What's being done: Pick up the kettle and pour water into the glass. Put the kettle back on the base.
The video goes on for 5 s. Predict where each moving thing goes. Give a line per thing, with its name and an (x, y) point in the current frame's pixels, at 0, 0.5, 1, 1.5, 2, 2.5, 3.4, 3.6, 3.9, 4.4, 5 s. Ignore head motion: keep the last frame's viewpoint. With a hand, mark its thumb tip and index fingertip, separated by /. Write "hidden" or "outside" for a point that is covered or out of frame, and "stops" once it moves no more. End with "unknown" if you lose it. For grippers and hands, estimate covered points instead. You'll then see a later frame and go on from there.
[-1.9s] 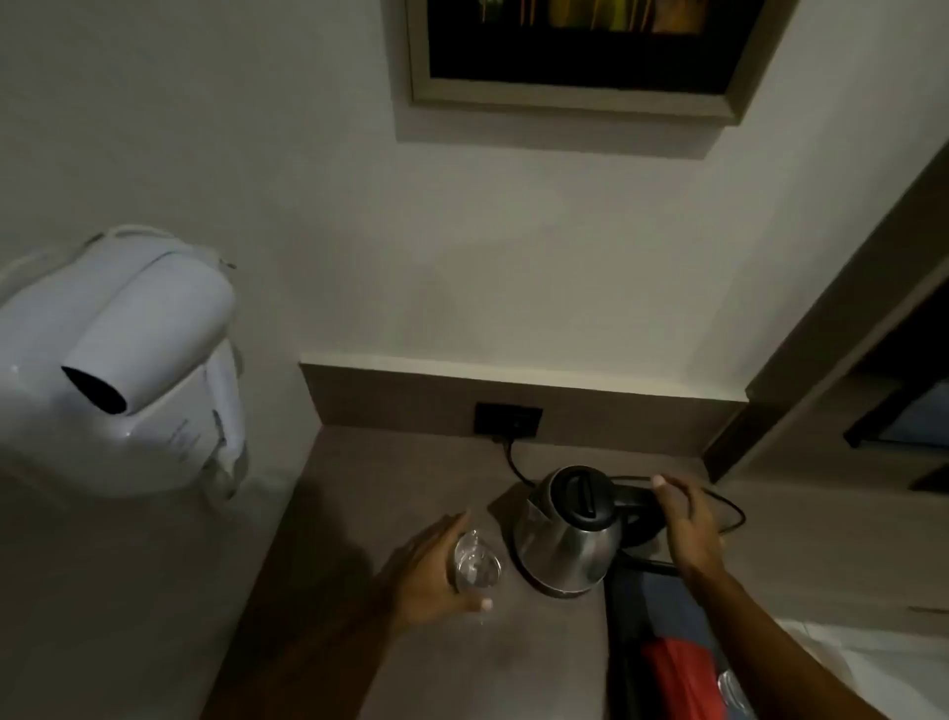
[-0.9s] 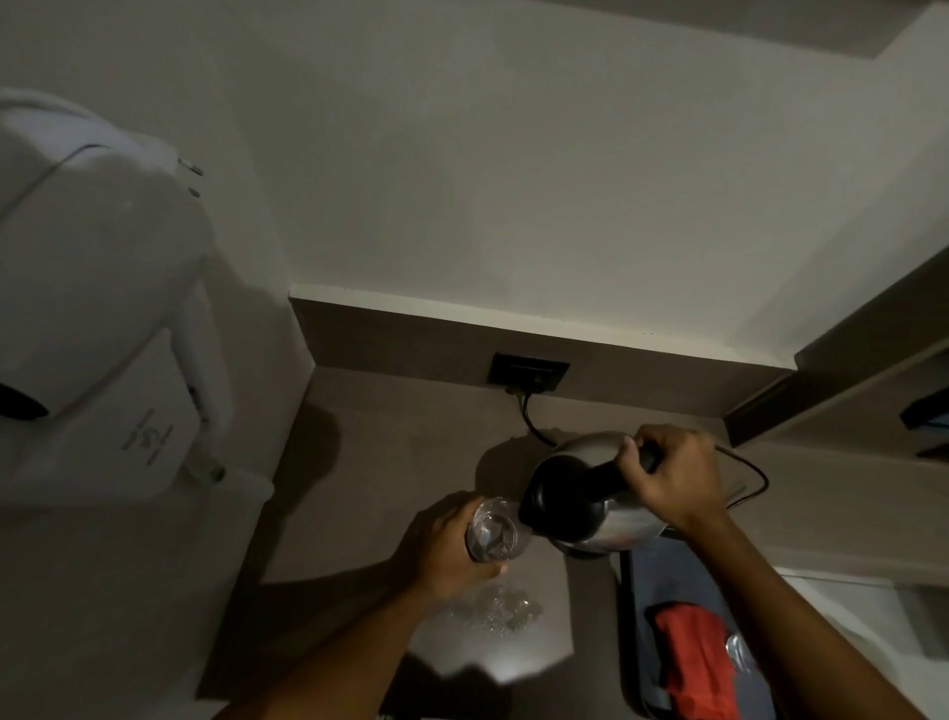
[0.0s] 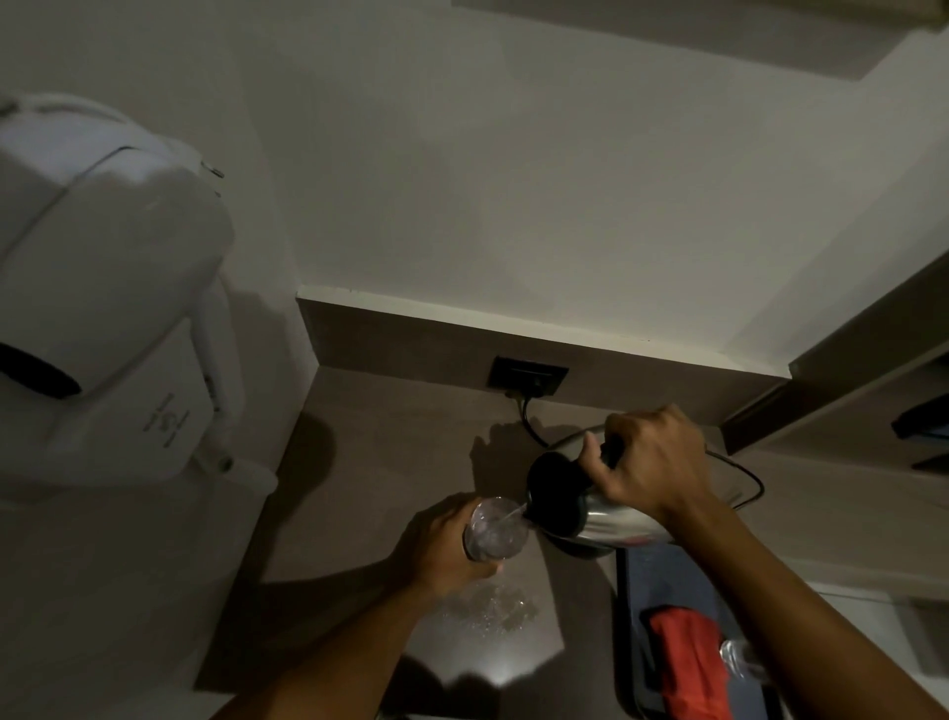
steel electric kettle: (596, 494) (610, 496) (621, 501) (607, 504) (609, 508) (599, 490) (597, 481) (594, 482) (620, 482) (611, 490) (610, 487)
right hand: (590, 429)/(623, 462) (591, 416)/(630, 452) (597, 418)/(637, 453) (608, 437)/(643, 467) (683, 453)/(677, 484) (681, 457)/(672, 475) (682, 445)/(670, 465) (673, 443)/(664, 461) (704, 444)/(698, 465) (700, 457)/(686, 478) (703, 453)/(685, 469)

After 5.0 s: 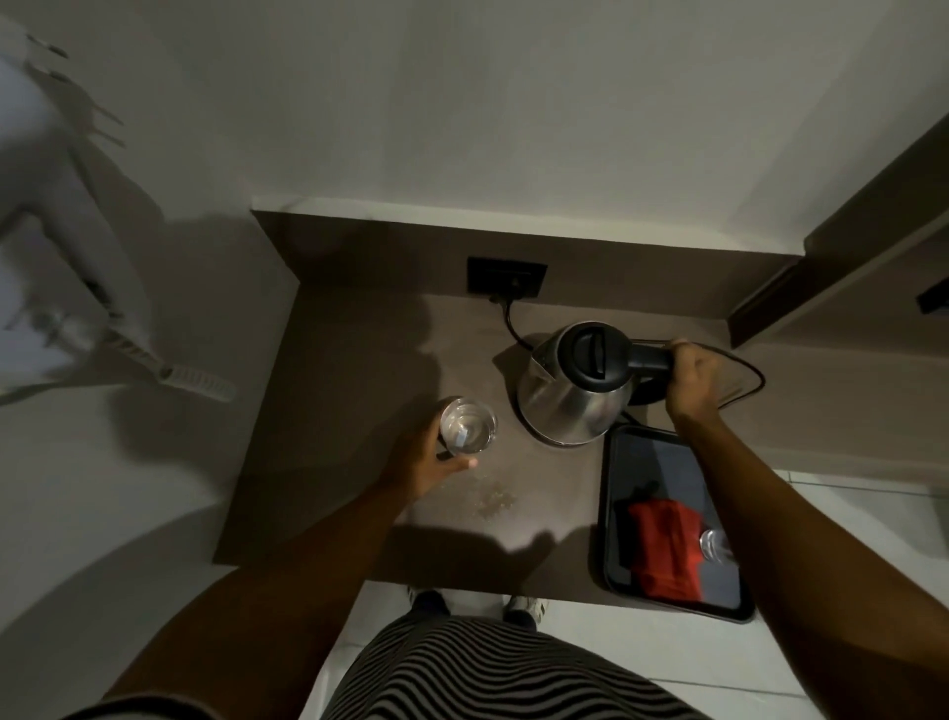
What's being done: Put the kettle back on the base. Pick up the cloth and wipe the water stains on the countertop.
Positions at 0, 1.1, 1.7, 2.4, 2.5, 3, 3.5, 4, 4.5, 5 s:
red cloth: (666, 549) (557, 489) (420, 503) (419, 503) (492, 469) (406, 515) (376, 494) (509, 493) (456, 504) (363, 490)
left hand: (470, 467)/(455, 410) (366, 486)/(358, 446) (346, 481)/(357, 449) (340, 482)/(353, 450) (342, 481)/(353, 450) (342, 482)/(353, 448) (343, 483)/(354, 451) (340, 480)/(353, 448) (342, 481)/(354, 447) (350, 482)/(356, 448)
right hand: (678, 342)/(657, 360) (560, 518)/(576, 476) (414, 541)/(413, 497) (440, 534)/(421, 499) (505, 512)/(506, 459) (427, 553)/(405, 511) (367, 505)/(400, 481) (517, 505)/(541, 489) (479, 531)/(467, 509) (373, 528)/(374, 481)

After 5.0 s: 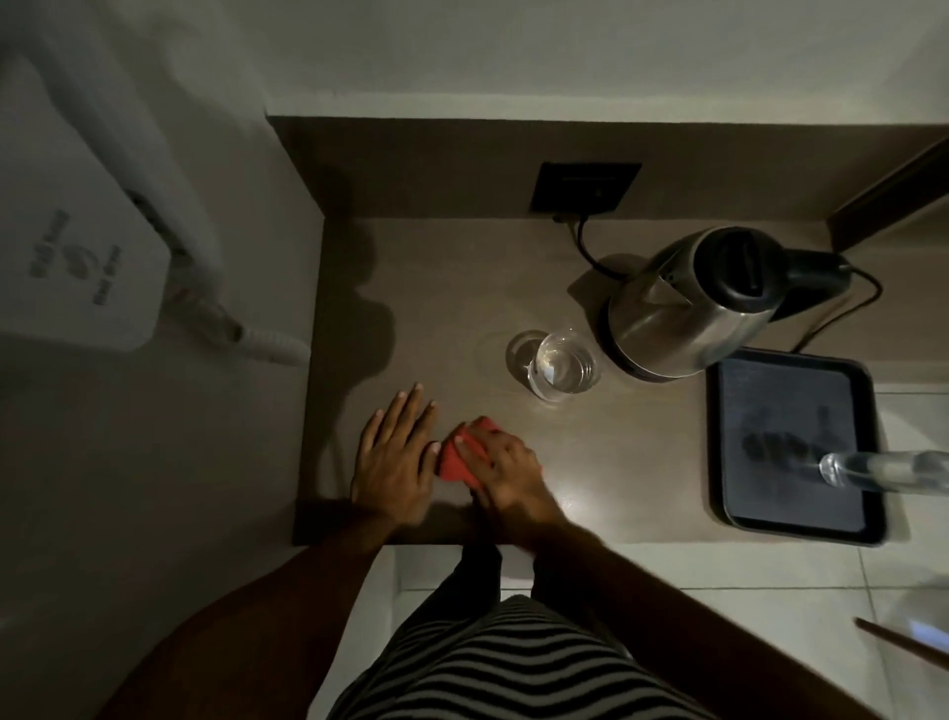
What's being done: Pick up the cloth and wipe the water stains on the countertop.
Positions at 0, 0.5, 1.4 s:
red cloth: (469, 453) (588, 436) (766, 433)
left hand: (432, 442)/(429, 404) (450, 454)/(431, 401) (469, 452)/(445, 399)
right hand: (468, 490)/(460, 439) (571, 456)/(588, 416) (753, 442)/(766, 413)

